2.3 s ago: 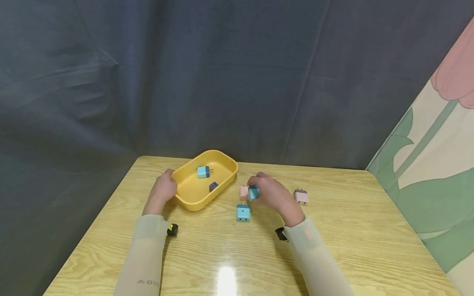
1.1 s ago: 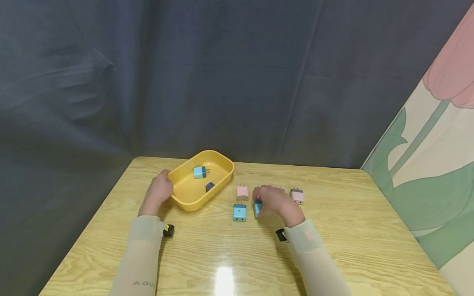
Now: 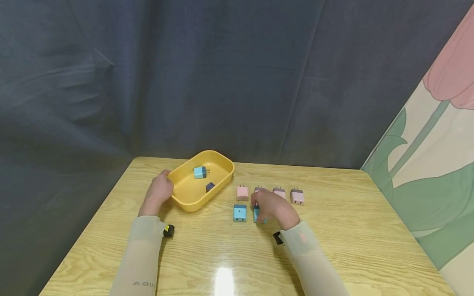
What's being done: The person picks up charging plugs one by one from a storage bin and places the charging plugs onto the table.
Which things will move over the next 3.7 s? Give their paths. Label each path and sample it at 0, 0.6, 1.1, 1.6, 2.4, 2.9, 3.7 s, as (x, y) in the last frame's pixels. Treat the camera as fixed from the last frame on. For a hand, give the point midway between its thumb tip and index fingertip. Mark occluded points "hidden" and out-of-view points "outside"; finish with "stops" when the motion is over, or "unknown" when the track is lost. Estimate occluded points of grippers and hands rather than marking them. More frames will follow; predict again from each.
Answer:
right hand: (262, 216) (262, 216) (262, 217) (261, 217) (260, 207) (258, 195) (233, 172)

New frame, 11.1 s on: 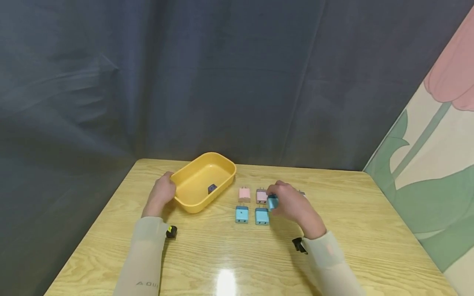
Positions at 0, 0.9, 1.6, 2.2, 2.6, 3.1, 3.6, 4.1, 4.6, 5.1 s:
light blue charging plug: (273, 203) (284, 212) (282, 216) stops
right hand: (275, 203) (287, 214) (285, 219) stops

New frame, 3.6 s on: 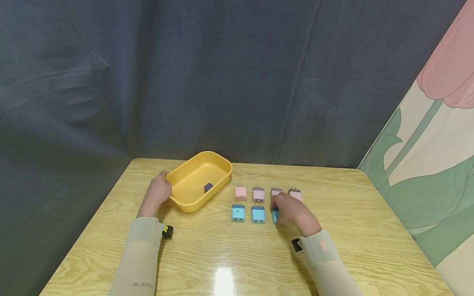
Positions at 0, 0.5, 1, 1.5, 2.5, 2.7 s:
right hand: (281, 218) (280, 219) (280, 218) (281, 216) (244, 184) (225, 176)

